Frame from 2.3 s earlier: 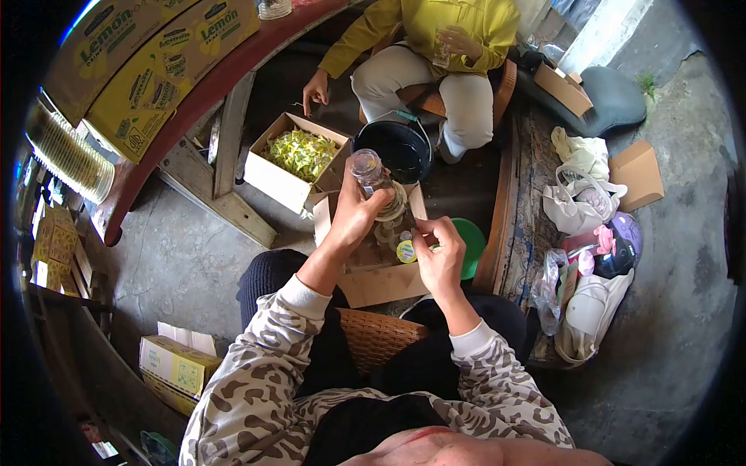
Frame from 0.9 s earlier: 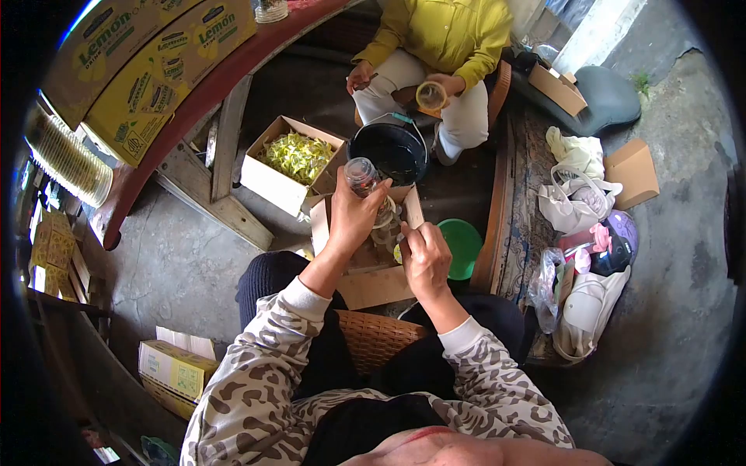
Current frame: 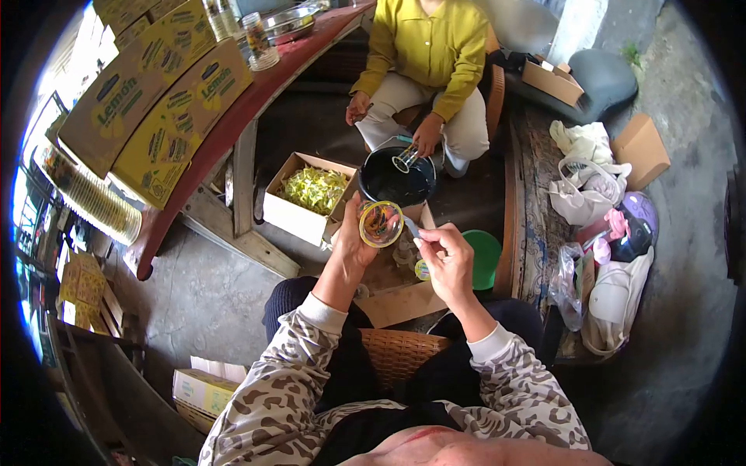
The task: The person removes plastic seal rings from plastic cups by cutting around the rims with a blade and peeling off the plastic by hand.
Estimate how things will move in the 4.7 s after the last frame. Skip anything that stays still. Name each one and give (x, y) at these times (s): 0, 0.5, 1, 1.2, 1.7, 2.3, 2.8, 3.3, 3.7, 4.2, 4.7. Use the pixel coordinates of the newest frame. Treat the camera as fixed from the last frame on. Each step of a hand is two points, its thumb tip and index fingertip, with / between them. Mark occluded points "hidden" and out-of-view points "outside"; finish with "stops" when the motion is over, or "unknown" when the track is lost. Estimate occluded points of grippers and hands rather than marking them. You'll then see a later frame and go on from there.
small metal blade: (411, 227) (406, 235) (435, 222) (439, 223) (433, 228) (438, 224) (434, 225) (408, 250) (409, 273) (410, 285) (411, 296)
empty clear plastic cup: (380, 224) (380, 227) (321, 195) (218, 208) (117, 222) (118, 207) (125, 211) (126, 217) stops
left hand: (353, 192)/(375, 204) (349, 196)/(374, 203) (318, 177)/(296, 169) (216, 190)/(190, 189) (116, 199)/(99, 212) (131, 191)/(101, 194) (147, 205)/(104, 208) (146, 173)/(94, 164) (350, 160)/(314, 120) (357, 188)/(338, 169) (364, 217)/(348, 199)
right hand: (420, 239)/(423, 233) (416, 249)/(417, 241) (445, 235)/(444, 228) (451, 237)/(449, 228) (444, 242)/(443, 233) (450, 239)/(451, 230) (446, 237)/(447, 230) (423, 259)/(422, 251) (427, 272)/(423, 270) (425, 283)/(420, 280) (427, 285)/(422, 284)

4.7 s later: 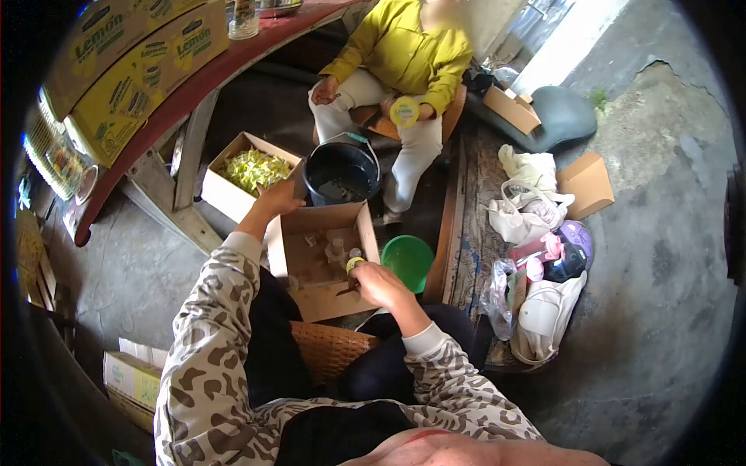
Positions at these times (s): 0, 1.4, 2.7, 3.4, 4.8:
small metal blade: (346, 291) (342, 297) (379, 262) (374, 261) (398, 218)
plastic cup with yellow lemon lid: (354, 264) (354, 264) (354, 264) (354, 264) (365, 180)
left hand: (305, 207)/(292, 188) (320, 237)/(316, 214) (316, 292)/(322, 288) (347, 273)/(357, 261) (373, 189)/(360, 154)
right hand: (362, 282)/(358, 281) (356, 286)/(351, 285) (391, 261)/(392, 260) (385, 264)/(387, 260) (406, 223)/(409, 221)

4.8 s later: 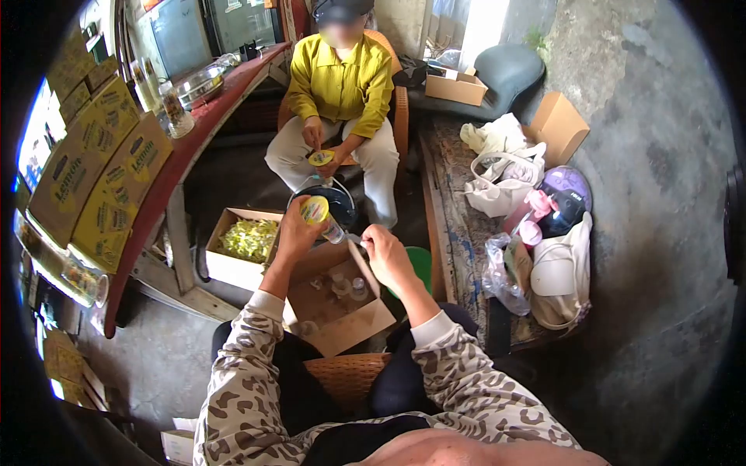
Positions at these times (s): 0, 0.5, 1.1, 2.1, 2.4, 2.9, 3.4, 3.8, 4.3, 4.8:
small metal blade: (354, 239) (343, 238) (334, 243) (326, 261) (329, 259) (329, 258) (333, 253) (343, 244) (337, 252) (335, 251)
plastic cup with yellow lemon lid: (319, 217) (311, 249) (312, 251) (325, 259) (326, 260) (324, 259) (324, 256) (322, 255) (330, 255) (330, 254)
left hand: (328, 222)/(307, 195) (317, 251)/(315, 234) (333, 270)/(323, 241) (346, 277)/(331, 246) (348, 277)/(333, 246) (347, 274)/(331, 246) (346, 272)/(330, 245) stops
right hand: (363, 241)/(366, 238) (358, 246)/(360, 241) (352, 246)/(346, 239) (338, 263)/(332, 255) (337, 264)/(334, 257) (340, 261)/(334, 255) (344, 258)/(339, 250) (358, 246)/(353, 240) (347, 256)/(342, 248) (344, 255)/(341, 249)

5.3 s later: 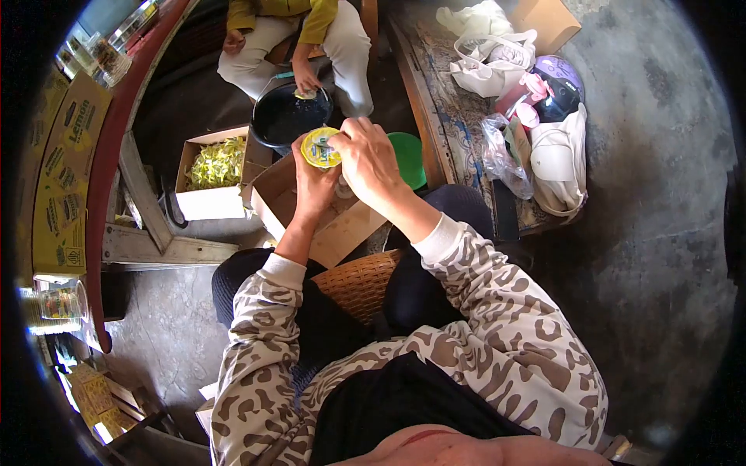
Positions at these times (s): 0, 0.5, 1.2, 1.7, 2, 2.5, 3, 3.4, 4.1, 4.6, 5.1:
small metal blade: (328, 144) (332, 145) (333, 146) (338, 151) (340, 146) (355, 118) (344, 134) (346, 139) (344, 143) stops
plastic cup with yellow lemon lid: (322, 148) (324, 147) (327, 147) (326, 149) (320, 147) (280, 126) (273, 121) (281, 117) (283, 129) stops
right hand: (336, 152)/(336, 145) (345, 149)/(341, 143) (346, 150)/(346, 146) (352, 151)/(351, 147) (358, 145)/(356, 143) (374, 121)/(369, 119) (361, 134)/(358, 130) (362, 138)/(359, 136) (359, 144)/(359, 144) stops

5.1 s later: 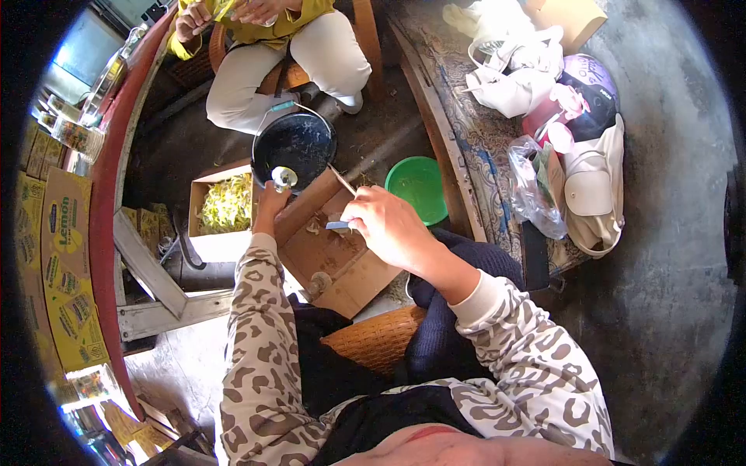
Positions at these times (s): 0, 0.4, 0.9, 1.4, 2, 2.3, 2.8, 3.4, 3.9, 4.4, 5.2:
small metal blade: (337, 225) (337, 225) (342, 219) (341, 214) (349, 200) (348, 202) (347, 207) (350, 204) (357, 190) (349, 182) (308, 241)
plastic cup with yellow lemon lid: (283, 179) (281, 180) (286, 187) (280, 226) (319, 242) (317, 245) (316, 251) (344, 250) stops
plastic cup with yellow lemon lid: (321, 281) (321, 281) (321, 281) (321, 281) (321, 281) (321, 281) (321, 281) (319, 267) (317, 252) (265, 240) (316, 228)
left hand: (288, 190)/(272, 180) (286, 183)/(268, 175) (300, 190)/(279, 180) (294, 240)/(281, 213) (335, 254)/(320, 219) (335, 253)/(314, 221) (334, 261)/(302, 237) (326, 277)/(323, 273) (307, 256)/(302, 250) (291, 271)/(287, 228) (337, 254)/(317, 214)
right hand: (354, 221)/(354, 221) (355, 222)/(354, 222) (358, 212)/(357, 216) (360, 211)/(355, 211) (369, 198)/(362, 197) (368, 200)/(361, 198) (366, 205)/(361, 204) (368, 200)/(363, 199) (376, 189)/(371, 188) (369, 184)/(365, 181) (326, 243)/(308, 242)

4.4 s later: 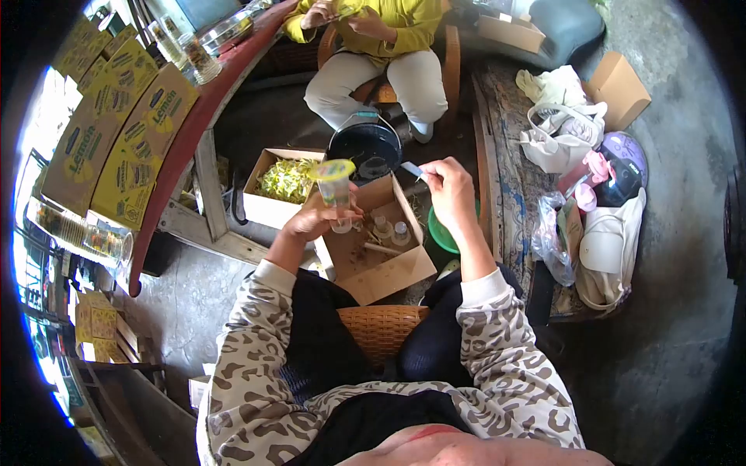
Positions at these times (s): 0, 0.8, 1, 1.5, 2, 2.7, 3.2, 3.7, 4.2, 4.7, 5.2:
small metal blade: (413, 169) (373, 191) (369, 194) (374, 187) (372, 187) (369, 198) (372, 199) (377, 200) (406, 180) (424, 171) (424, 172)
plastic cup with yellow lemon lid: (336, 189) (371, 199) (372, 200) (366, 196) (371, 197) (374, 199) (373, 199) (374, 198) (360, 173) (348, 164) (354, 171)
left hand: (347, 216)/(354, 188) (383, 224)/(378, 189) (383, 223)/(378, 189) (382, 215)/(376, 192) (387, 212)/(375, 187) (386, 208)/(371, 189) (389, 208)/(373, 186) (390, 210)/(374, 186) (376, 188)/(367, 171) (352, 175)/(334, 161) (351, 180)/(344, 167)
right hand: (426, 175)/(423, 172) (385, 198)/(373, 190) (381, 202)/(370, 193) (384, 196)/(378, 185) (390, 192)/(382, 184) (379, 203)/(375, 194) (385, 203)/(383, 198) (388, 204)/(387, 198) (421, 184)/(417, 180) (438, 176)/(435, 174) (439, 177)/(436, 175)

